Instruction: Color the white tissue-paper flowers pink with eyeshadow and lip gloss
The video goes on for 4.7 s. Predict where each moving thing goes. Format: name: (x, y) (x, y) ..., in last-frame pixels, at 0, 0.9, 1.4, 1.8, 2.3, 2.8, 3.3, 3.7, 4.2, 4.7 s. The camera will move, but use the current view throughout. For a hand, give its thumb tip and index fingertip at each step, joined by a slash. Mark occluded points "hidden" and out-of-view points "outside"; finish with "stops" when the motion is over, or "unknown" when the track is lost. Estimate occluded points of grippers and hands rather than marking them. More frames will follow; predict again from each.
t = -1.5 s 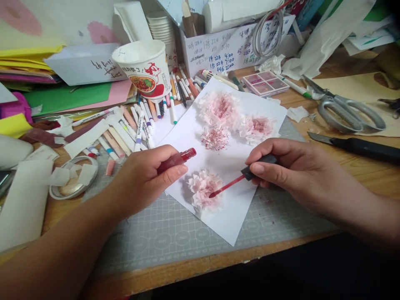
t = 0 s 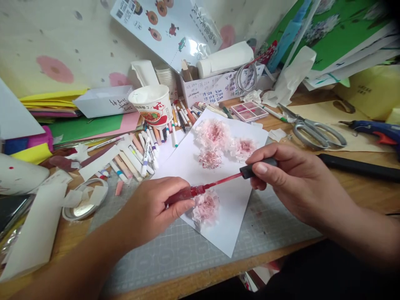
red lip gloss tube: (183, 195) (183, 193) (176, 180) stops
lip gloss wand with black handle: (242, 173) (252, 173) (251, 187) (235, 188) (246, 185) (240, 182) (236, 186) (235, 185) (237, 185) (235, 180)
left hand: (191, 198)/(183, 202) (190, 196)/(181, 202) (182, 184)/(172, 192) stops
right hand: (251, 171)/(253, 169) (256, 177)/(262, 167) (255, 185)/(260, 177) (237, 191)/(242, 186) (245, 181)/(248, 180) (240, 179)/(244, 178) (236, 183)/(241, 182) (235, 183)/(240, 182) (236, 181)/(241, 181) (234, 178)/(238, 176)

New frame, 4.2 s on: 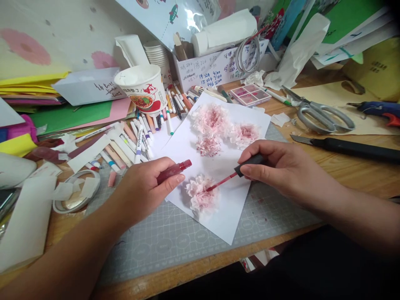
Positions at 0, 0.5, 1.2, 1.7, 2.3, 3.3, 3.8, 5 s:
lip gloss wand with black handle: (238, 172) (234, 166) (231, 168) (236, 169) (236, 169) (251, 167) (245, 162) (239, 165)
right hand: (236, 167)/(241, 167) (234, 164)/(238, 162) (233, 167)/(236, 165) (240, 172)/(241, 168) (243, 172)/(244, 168) (252, 169)/(253, 165) (249, 166)/(249, 162) (246, 166)/(245, 165)

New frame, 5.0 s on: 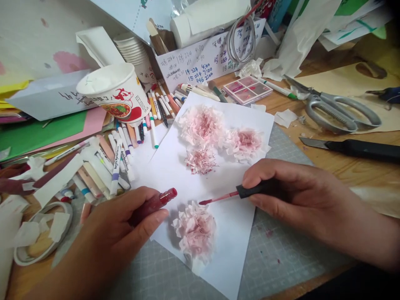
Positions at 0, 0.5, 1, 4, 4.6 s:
red lip gloss tube: hidden (151, 205) hidden (160, 202) (168, 224)
lip gloss wand with black handle: (240, 193) (246, 189) (247, 195) (258, 201) (242, 210)
right hand: (250, 194)/(248, 193) (256, 190)/(254, 189) (257, 196)/(257, 197) (260, 206)/(258, 195) (248, 218)/(248, 203)

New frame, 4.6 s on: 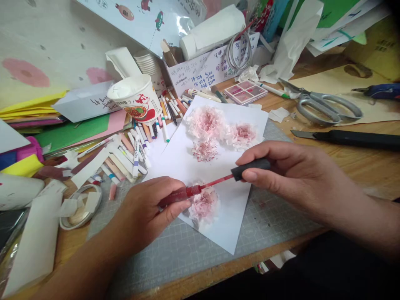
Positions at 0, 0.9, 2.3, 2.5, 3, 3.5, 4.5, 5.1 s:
red lip gloss tube: (179, 196) (170, 184) stops
lip gloss wand with black handle: (234, 174) (250, 181) (245, 183) (243, 179) (240, 181) (238, 178) (242, 181) (233, 177)
left hand: (185, 197)/(182, 201) (175, 186)/(168, 191) (176, 187)/(169, 195) (177, 187)/(168, 195) (177, 187)/(169, 194) (177, 188)/(170, 195) (178, 188)/(169, 195) (179, 190)/(170, 196)
right hand: (238, 178)/(240, 171) (251, 181)/(254, 181) (244, 183)/(249, 182) (242, 181)/(246, 178) (240, 181)/(246, 179) (240, 178)/(244, 178) (244, 181)/(249, 183) (234, 178)/(237, 176)

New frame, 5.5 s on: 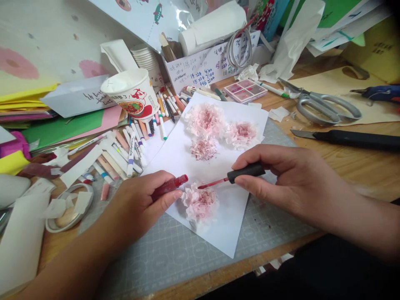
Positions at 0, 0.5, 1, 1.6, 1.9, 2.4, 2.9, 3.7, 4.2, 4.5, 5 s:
lip gloss wand with black handle: (231, 178) (231, 167) (224, 173) (221, 169) (220, 168) (223, 167) (221, 164) (223, 160) (230, 162) (231, 164) (238, 164)
right hand: (239, 178)/(238, 178) (233, 168)/(234, 168) (231, 179)/(232, 176) (232, 176)/(225, 168) (231, 173)/(227, 170) (234, 168)/(227, 167) (233, 166)/(226, 163) (236, 164)/(228, 163) (240, 162)/(234, 160) (240, 165)/(239, 163) (242, 167)/(241, 164)

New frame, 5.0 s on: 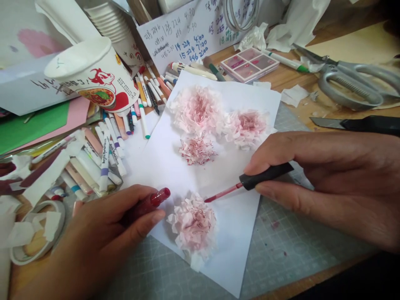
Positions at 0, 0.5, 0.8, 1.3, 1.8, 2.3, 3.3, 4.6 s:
lip gloss wand with black handle: (245, 182) (246, 182) (242, 177) (238, 178) (240, 179) (247, 178) (247, 181) (258, 189)
right hand: (250, 186)/(249, 182) (255, 188)/(255, 185) (252, 181)/(250, 180) (247, 179)/(240, 178) (250, 183)/(244, 185) (257, 181)/(252, 182) (256, 185)/(252, 186) (246, 184)/(262, 190)

